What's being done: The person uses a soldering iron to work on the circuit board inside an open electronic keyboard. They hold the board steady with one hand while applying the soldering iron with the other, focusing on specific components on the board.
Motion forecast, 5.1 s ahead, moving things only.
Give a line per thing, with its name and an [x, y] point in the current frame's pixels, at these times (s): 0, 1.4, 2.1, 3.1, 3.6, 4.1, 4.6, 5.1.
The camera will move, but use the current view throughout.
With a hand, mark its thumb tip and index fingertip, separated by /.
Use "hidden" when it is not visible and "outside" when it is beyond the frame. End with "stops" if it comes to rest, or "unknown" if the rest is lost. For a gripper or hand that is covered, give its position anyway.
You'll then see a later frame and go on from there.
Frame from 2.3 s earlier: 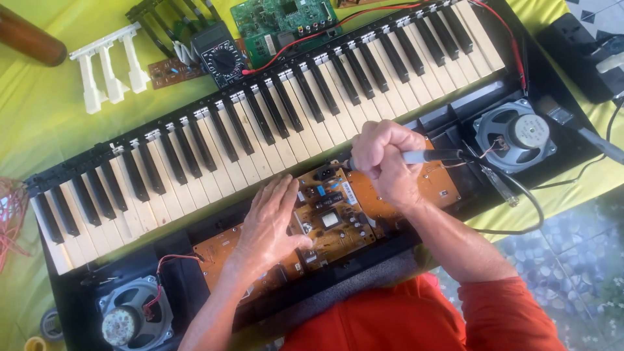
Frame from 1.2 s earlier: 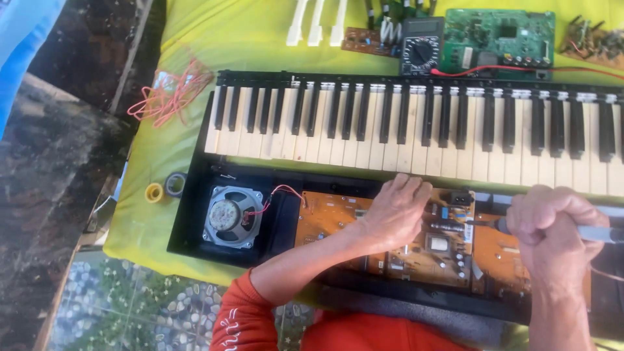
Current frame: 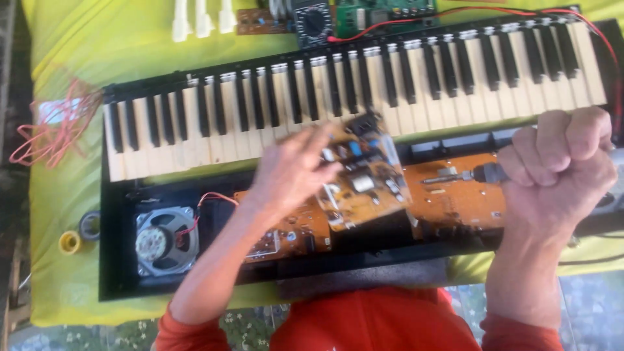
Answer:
grey-handled soldering iron: [495, 174] [611, 147] [622, 151] [522, 180] [523, 194] [585, 171] [589, 165] [596, 167]
yellow-brown power supply circuit board: [359, 175] [295, 102] [363, 161] [359, 194] [366, 201] stops
left hand: [339, 159]/[341, 123] [261, 101]/[226, 52] [344, 159]/[344, 106] [339, 180]/[339, 150] [344, 186]/[345, 157] [352, 189]/[350, 154] stops
right hand: [543, 155]/[582, 166] [540, 123]/[565, 150] [551, 121]/[572, 151] [470, 174]/[479, 202] [475, 183]/[474, 218] [524, 157]/[536, 179] [525, 155]/[535, 163] [534, 154]/[543, 165]

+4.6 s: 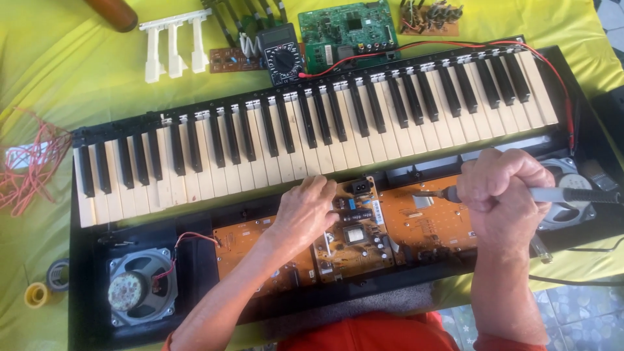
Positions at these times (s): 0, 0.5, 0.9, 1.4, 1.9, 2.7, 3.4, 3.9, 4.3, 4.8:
grey-handled soldering iron: [540, 194] [547, 195] [511, 183] [499, 176] [471, 185] [426, 189] [345, 196] [354, 199] [430, 216] [422, 220]
yellow-brown power supply circuit board: [351, 228] [350, 229] [349, 230] [351, 232] [353, 229] [351, 224] [362, 246] [368, 249] [353, 228] [354, 227]
left hand: [335, 217]/[328, 184] [331, 218]/[326, 185] [327, 217]/[336, 187] [330, 216]/[338, 188] [329, 218]/[339, 192] [358, 265]/[349, 231] [375, 281]/[360, 242] [374, 279]/[361, 241] [373, 281]/[337, 219] [375, 288]/[335, 217]
right hand: [484, 184]/[492, 194] [493, 183]/[500, 195] [475, 162]/[463, 182] [466, 156]/[460, 175] [439, 166]/[429, 187] [388, 175]/[387, 198] [314, 179]/[316, 211] [325, 188]/[322, 212] [399, 206]/[395, 229] [395, 212]/[394, 232]

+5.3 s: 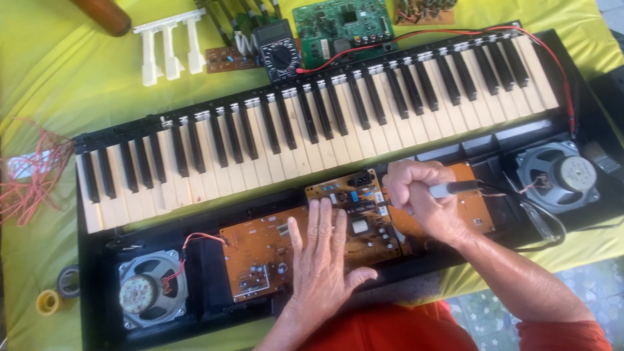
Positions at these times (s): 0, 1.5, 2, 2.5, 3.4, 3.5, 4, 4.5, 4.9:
grey-handled soldering iron: [439, 190] [318, 210] [300, 212] [295, 211] [291, 227] [290, 225] [292, 210] [261, 228] [267, 218]
yellow-brown power supply circuit board: [355, 220] [352, 240] [353, 241] [353, 240] [354, 236] [355, 235] [356, 240] [342, 211] [343, 211]
left hand: [378, 277]/[341, 211] [350, 277]/[339, 255] stops
right hand: [405, 187]/[404, 207] [292, 212]/[296, 212] [272, 218]/[273, 217] [264, 216]/[262, 214] [270, 234]/[262, 229] [268, 230]/[263, 229] [255, 217]/[257, 219] [241, 246]/[230, 232] [242, 228]/[234, 223]

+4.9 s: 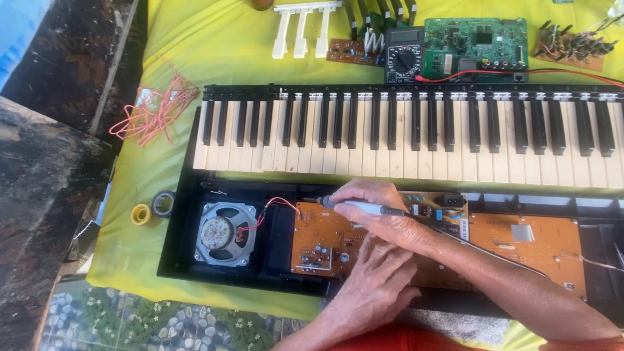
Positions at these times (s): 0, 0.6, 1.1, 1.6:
grey-handled soldering iron: [361, 207] outside outside outside
right hand: [336, 208]/[330, 201] outside outside outside

